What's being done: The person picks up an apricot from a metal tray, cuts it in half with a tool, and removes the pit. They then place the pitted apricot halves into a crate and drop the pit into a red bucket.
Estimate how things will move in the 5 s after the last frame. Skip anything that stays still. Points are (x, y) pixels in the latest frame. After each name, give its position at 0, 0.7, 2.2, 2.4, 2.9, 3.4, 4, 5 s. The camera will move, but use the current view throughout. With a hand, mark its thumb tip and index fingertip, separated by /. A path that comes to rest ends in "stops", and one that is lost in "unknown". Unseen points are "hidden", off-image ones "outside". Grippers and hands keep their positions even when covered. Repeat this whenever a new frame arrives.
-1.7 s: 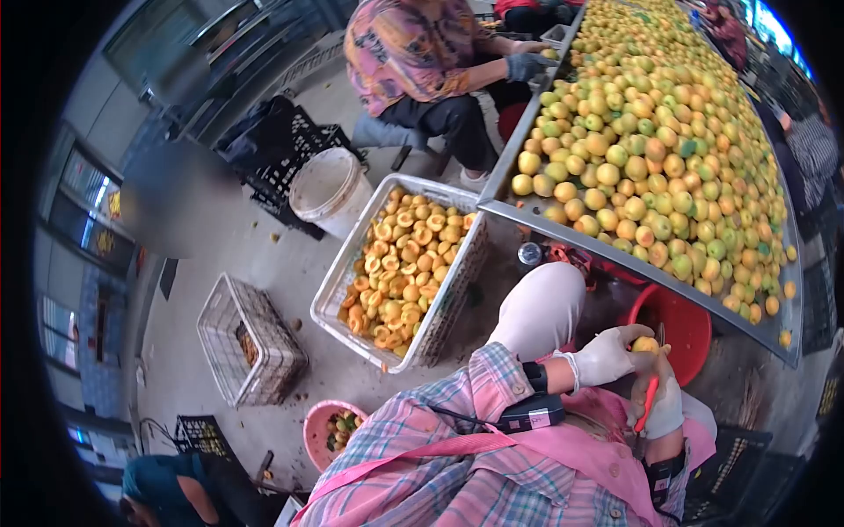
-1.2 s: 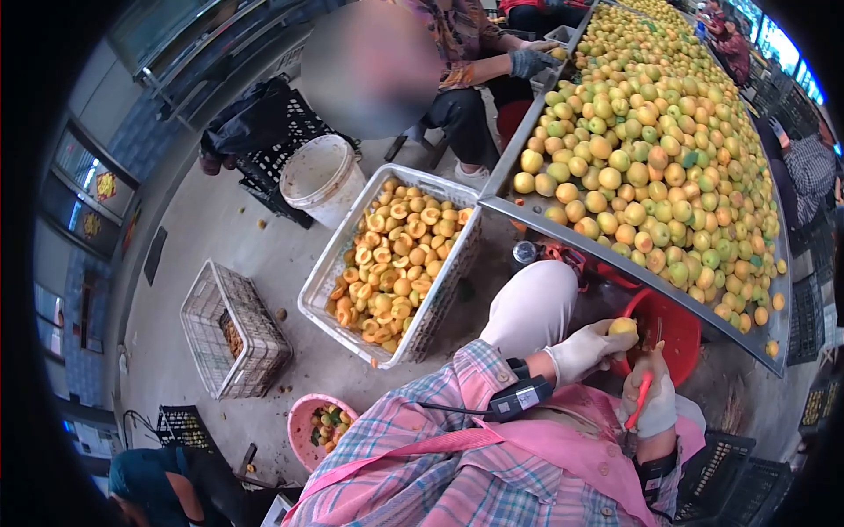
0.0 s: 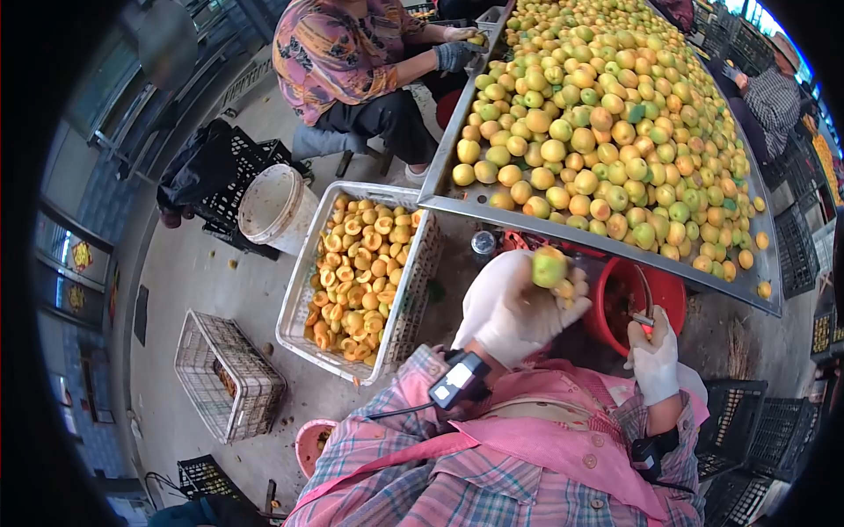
red-handled curved pitting knife: (645, 316) (614, 334) (742, 331) (720, 341) (712, 347) stops
yellow-green apricot: (549, 267) (255, 249) (687, 288) (704, 304) (710, 315) (706, 323) (703, 318) (713, 328)
left hand: (518, 254)/(564, 260) (254, 245)/(260, 243) (684, 300)/(690, 270) (706, 321)/(706, 285) (717, 337)/(708, 295) (713, 351)/(707, 299) (715, 341)/(700, 303) (724, 349)/(712, 313)
right hand: (631, 326)/(639, 311) (609, 336)/(612, 327) (732, 339)/(742, 311) (718, 346)/(730, 318) (703, 356)/(729, 321) (696, 353)/(725, 319) (695, 350)/(726, 315) (689, 359)/(725, 314)

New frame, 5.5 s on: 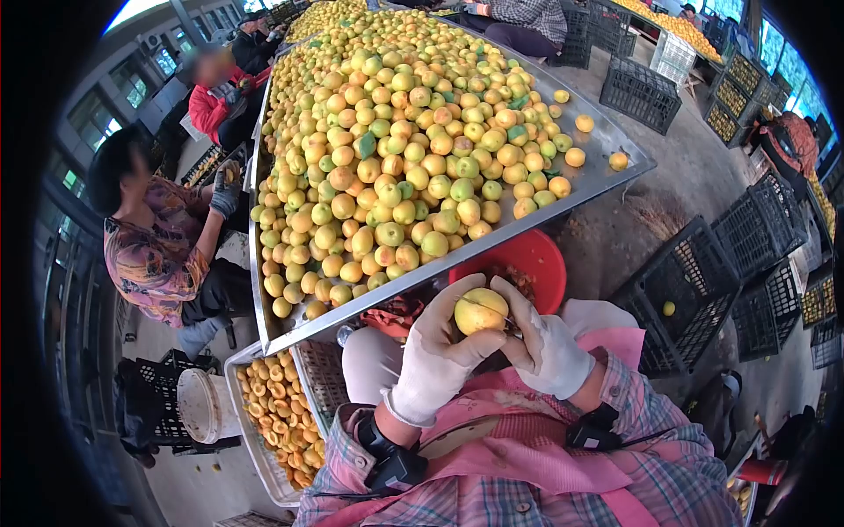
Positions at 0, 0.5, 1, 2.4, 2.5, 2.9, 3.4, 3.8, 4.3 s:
red-handled curved pitting knife: (510, 324) (509, 320) (498, 322) (535, 381) (538, 385) (529, 386) (513, 390) (507, 391) (513, 351)
yellow-green apricot: (481, 312) (479, 305) (471, 310) (486, 338) (489, 328) (490, 341) (477, 340) (470, 344) (439, 338)
left hand: (501, 331)/(485, 287) (508, 330)/(477, 284) (506, 334)/(469, 288) (502, 353)/(489, 328) (506, 341)/(489, 316) (496, 356)/(492, 338) (493, 350)/(474, 338) (483, 354)/(461, 342) (445, 345)/(456, 324)
right hand: (495, 343)/(502, 279) (492, 337)/(503, 274) (488, 344)/(493, 285) (494, 376)/(479, 314) (492, 363)/(488, 298) (491, 369)/(484, 326) (481, 375)/(470, 329) (478, 376)/(464, 334) (489, 338)/(485, 293)

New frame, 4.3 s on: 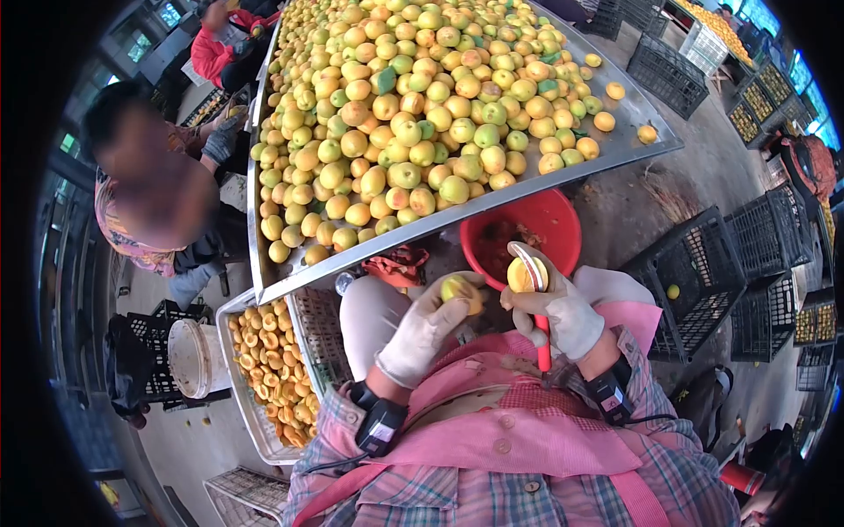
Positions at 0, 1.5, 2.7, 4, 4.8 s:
red-handled curved pitting knife: (541, 316) (603, 292) (617, 294) (628, 262) (582, 317)
yellow-green apricot: (460, 294) (391, 310) (508, 330) (487, 310) (491, 339)
brown apricot pit: hidden (391, 306) (510, 328) hidden (491, 339)
left hand: (470, 303)/(479, 280) (388, 329)/(402, 276) (493, 303)/(519, 309) (486, 299)/(504, 285) (480, 328)/(482, 281)
right hand: (518, 299)/(513, 248) (592, 267)/(583, 313) (545, 299)/(550, 303) (605, 236)/(594, 276) (516, 324)/(517, 334)

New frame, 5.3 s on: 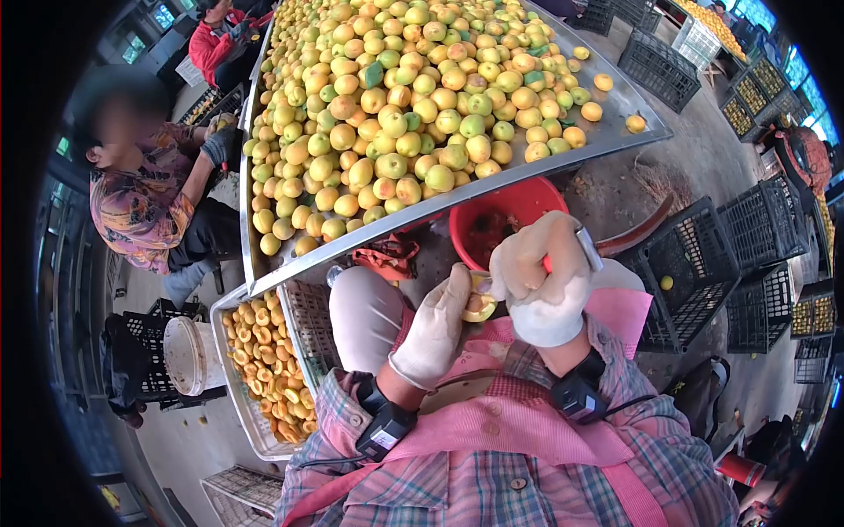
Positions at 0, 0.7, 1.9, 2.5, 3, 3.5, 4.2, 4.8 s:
red-handled curved pitting knife: (585, 250) (531, 266) (478, 259) (446, 279) (503, 285) (525, 287) (628, 244) (639, 237)
yellow-green apricot: (477, 302) (478, 327) hidden (393, 289) (326, 374) (303, 405) hidden hidden
brown apricot pit: (475, 302) hidden hidden (418, 314) (479, 306) (502, 300) hidden hidden
left hand: (458, 269)/(487, 290) (482, 326)/(485, 308) (438, 259)/(441, 260) (354, 264)/(396, 276) (277, 356)/(288, 359) (297, 400)/(303, 401) (295, 255)/(295, 246) (412, 189)/(410, 168)
right hand: (535, 232)/(534, 269) (467, 270)/(480, 293) (458, 251)/(439, 259) (428, 303)/(417, 288) (486, 285)/(478, 291) (509, 278)/(505, 284) (631, 222)/(612, 211) (645, 230)/(624, 213)

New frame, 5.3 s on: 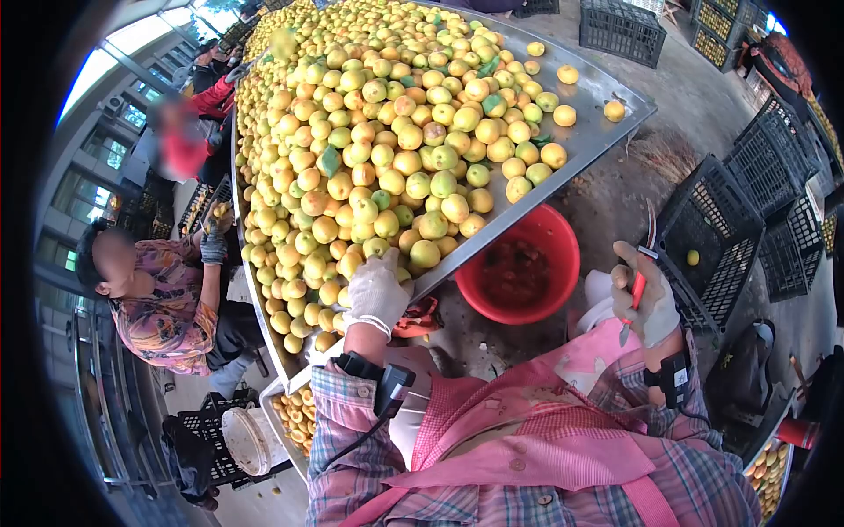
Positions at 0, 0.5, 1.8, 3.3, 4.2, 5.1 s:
red-handled curved pitting knife: (644, 263) (568, 286) (517, 365) (499, 364) (510, 336) (513, 356)
blemished yellow-orange apricot: (400, 273) (396, 297) (452, 371) (457, 349) (464, 344) (478, 358)
left hand: (408, 282)/(391, 261) (362, 292)/(394, 278) (450, 413)/(462, 334) (471, 381)/(451, 318) (468, 374)/(463, 321) (487, 379)/(481, 337)
right hand: (646, 256)/(619, 247) (577, 275)/(559, 295) (518, 379)/(524, 367) (503, 353)/(502, 391) (504, 352)/(519, 337) (510, 367)/(522, 349)

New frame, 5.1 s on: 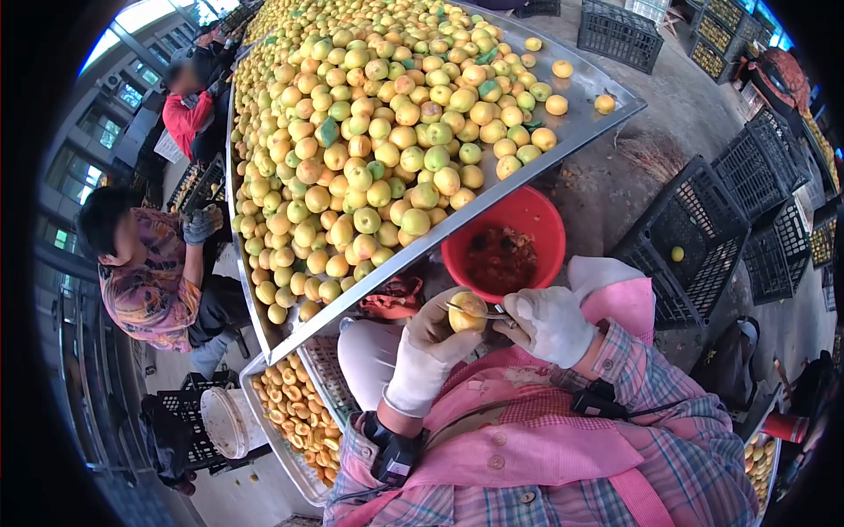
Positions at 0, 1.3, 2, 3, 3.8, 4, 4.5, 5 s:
red-handled curved pitting knife: (501, 316) (483, 310) (496, 302) (416, 358) (443, 322) (446, 322) (447, 337) (380, 328)
blemished yellow-orange apricot: (467, 312) (465, 313) (456, 325) (366, 327) (308, 362) (297, 418) (197, 458) (241, 388)
small apricot trimming: hidden hidden (490, 293) hidden (336, 371) (317, 415) hidden hidden
left hand: (476, 332)/(470, 293) (476, 329)/(463, 292) (448, 343)/(471, 312) (345, 327)/(386, 308) (291, 371)/(315, 350) (288, 427)/(298, 406) (195, 464)/(198, 451) (243, 413)/(232, 368)
right hand: (498, 328)/(510, 308) (497, 325)/(474, 278) (501, 313)/(485, 274) (419, 367)/(415, 371) (447, 320)/(442, 344) (449, 315)/(448, 335) (444, 325)/(443, 344) (377, 326)/(374, 336)

